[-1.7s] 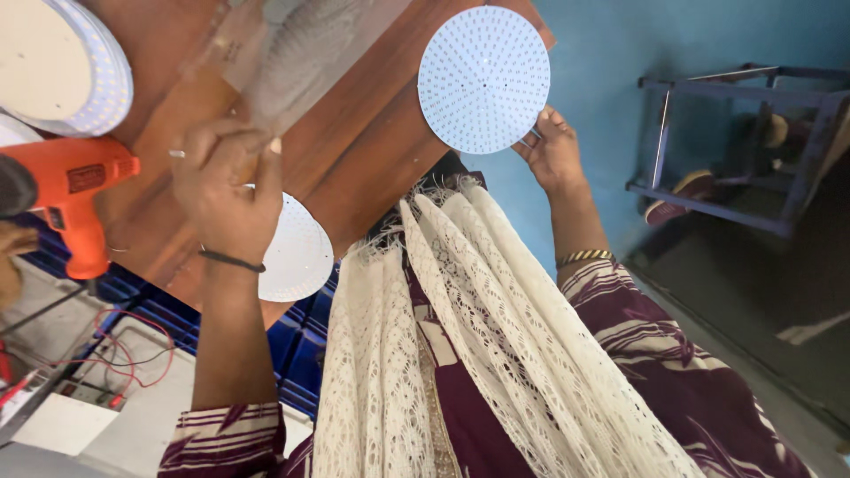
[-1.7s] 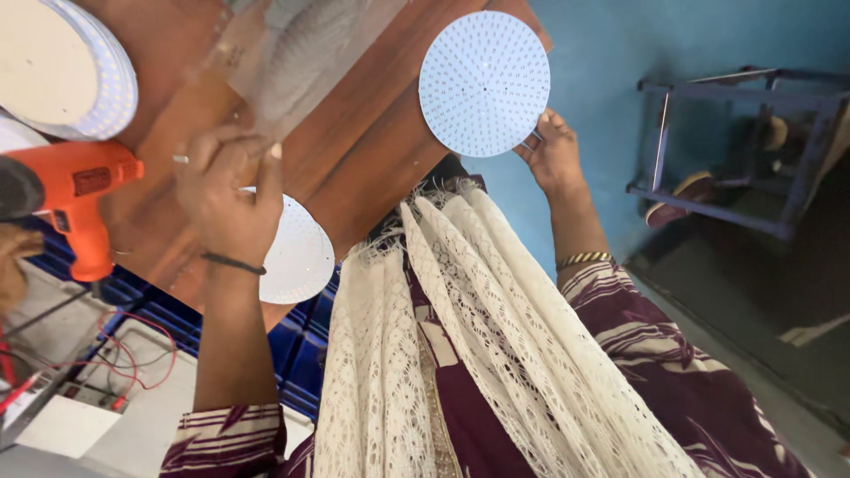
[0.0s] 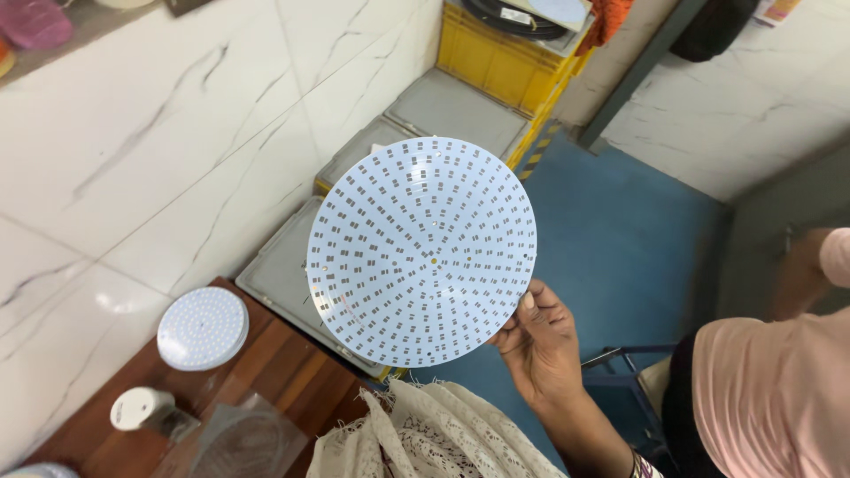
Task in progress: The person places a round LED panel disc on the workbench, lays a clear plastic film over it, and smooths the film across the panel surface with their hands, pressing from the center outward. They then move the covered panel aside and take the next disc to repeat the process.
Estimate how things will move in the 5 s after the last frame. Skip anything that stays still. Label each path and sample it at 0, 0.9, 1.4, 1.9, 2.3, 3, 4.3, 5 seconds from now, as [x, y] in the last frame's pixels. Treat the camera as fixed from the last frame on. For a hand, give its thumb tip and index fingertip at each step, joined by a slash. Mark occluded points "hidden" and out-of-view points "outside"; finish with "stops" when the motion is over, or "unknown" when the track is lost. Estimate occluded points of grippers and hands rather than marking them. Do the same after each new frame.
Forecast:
pale blue LED panel disc: [422, 252] [408, 249] [385, 300] [360, 320] stops
clear plastic stencil film: hidden [210, 467] [217, 467] [194, 452] [195, 443] [194, 450] [212, 462] [273, 456]
white LED panel disc: outside outside outside outside outside outside [282, 441] [288, 437]
right hand: [528, 296]/[510, 291] [479, 273]/[464, 268] [444, 302]/[433, 300] [420, 321]/[415, 324] outside outside [314, 460]/[315, 456] [341, 443]/[343, 447]

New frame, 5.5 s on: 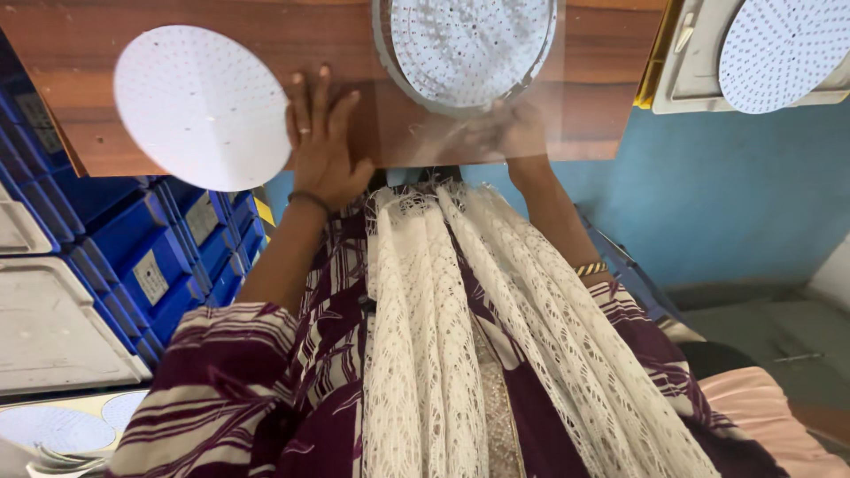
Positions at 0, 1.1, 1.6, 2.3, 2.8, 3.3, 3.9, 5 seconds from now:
left hand: [364, 162]/[353, 96] [397, 160]/[348, 76] [395, 160]/[347, 78] [394, 158]/[350, 76] [395, 159]/[354, 79] [397, 162]/[358, 82] [398, 165]/[359, 86] [396, 167]/[356, 89]
right hand: [495, 101]/[485, 113] [494, 109]/[516, 106] [480, 104]/[509, 78] [487, 91]/[534, 44] [492, 87]/[542, 54] [496, 96]/[551, 48] [495, 98]/[539, 60] [492, 98]/[538, 71]

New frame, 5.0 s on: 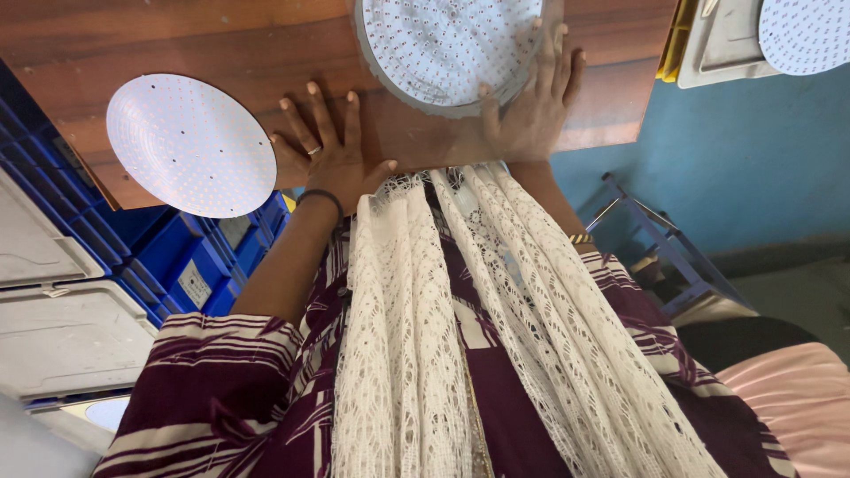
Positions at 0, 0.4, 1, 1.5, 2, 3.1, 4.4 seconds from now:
left hand: [398, 169]/[350, 94] [398, 170]/[351, 96] [398, 172]/[353, 100] [401, 179]/[354, 104] [403, 177]/[355, 100] [404, 179]/[355, 99] [416, 143]/[375, 52]
right hand: [490, 87]/[538, 51] [491, 89]/[536, 54] [488, 91]/[537, 47] [491, 97]/[542, 48] [490, 91]/[538, 57] [493, 99]/[543, 43] [579, 119]/[599, 87]

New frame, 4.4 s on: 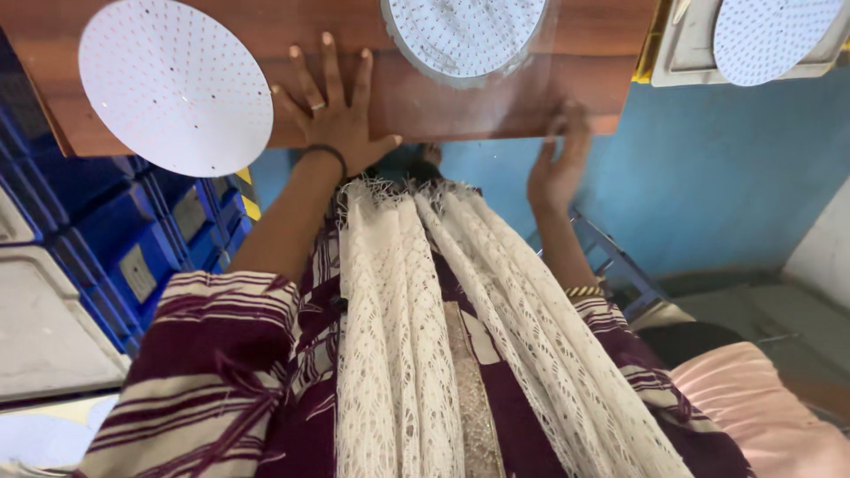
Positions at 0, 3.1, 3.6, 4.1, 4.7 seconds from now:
left hand: [399, 144]/[365, 49] [461, 160]/[466, 98] [460, 147]/[467, 93] [458, 147]/[465, 91] [451, 146]/[461, 90]

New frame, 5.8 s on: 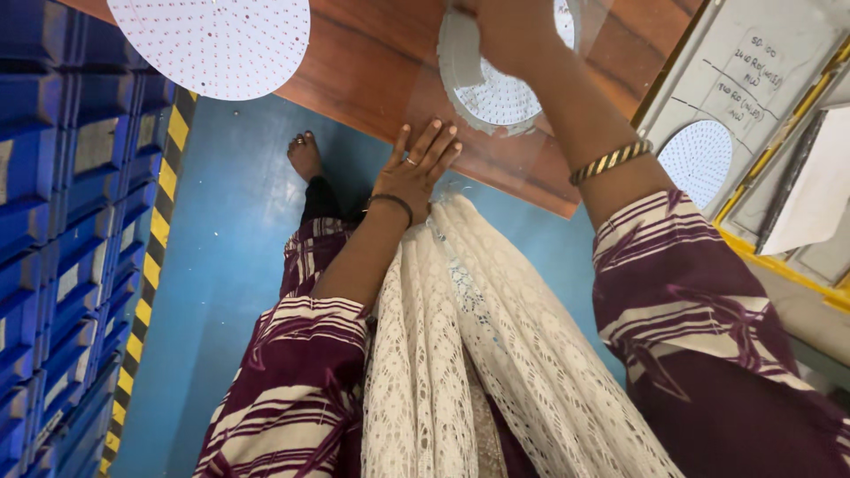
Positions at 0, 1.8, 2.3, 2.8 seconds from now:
flat metal scraper: hidden [489, 117] [490, 98] [492, 77]
left hand: [428, 186]/[457, 140] [423, 205]/[447, 141] stops

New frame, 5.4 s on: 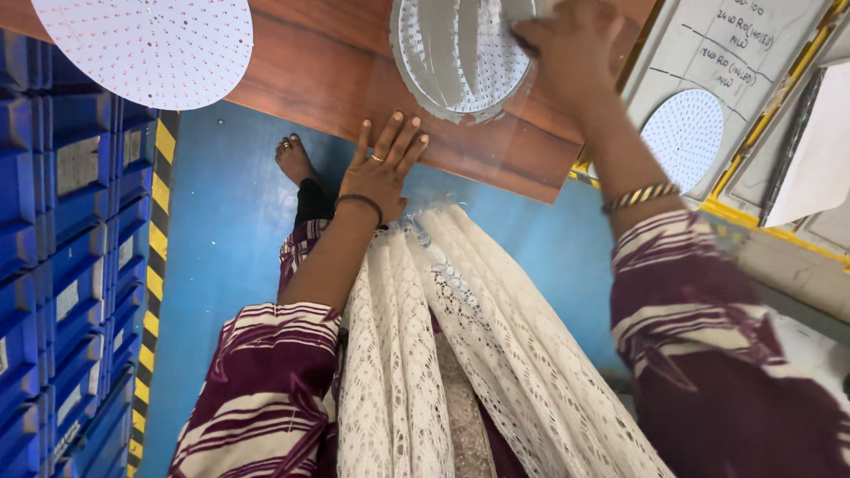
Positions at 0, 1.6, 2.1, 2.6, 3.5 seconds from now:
flat metal scraper: [522, 32] hidden hidden [555, 32] [477, 123]

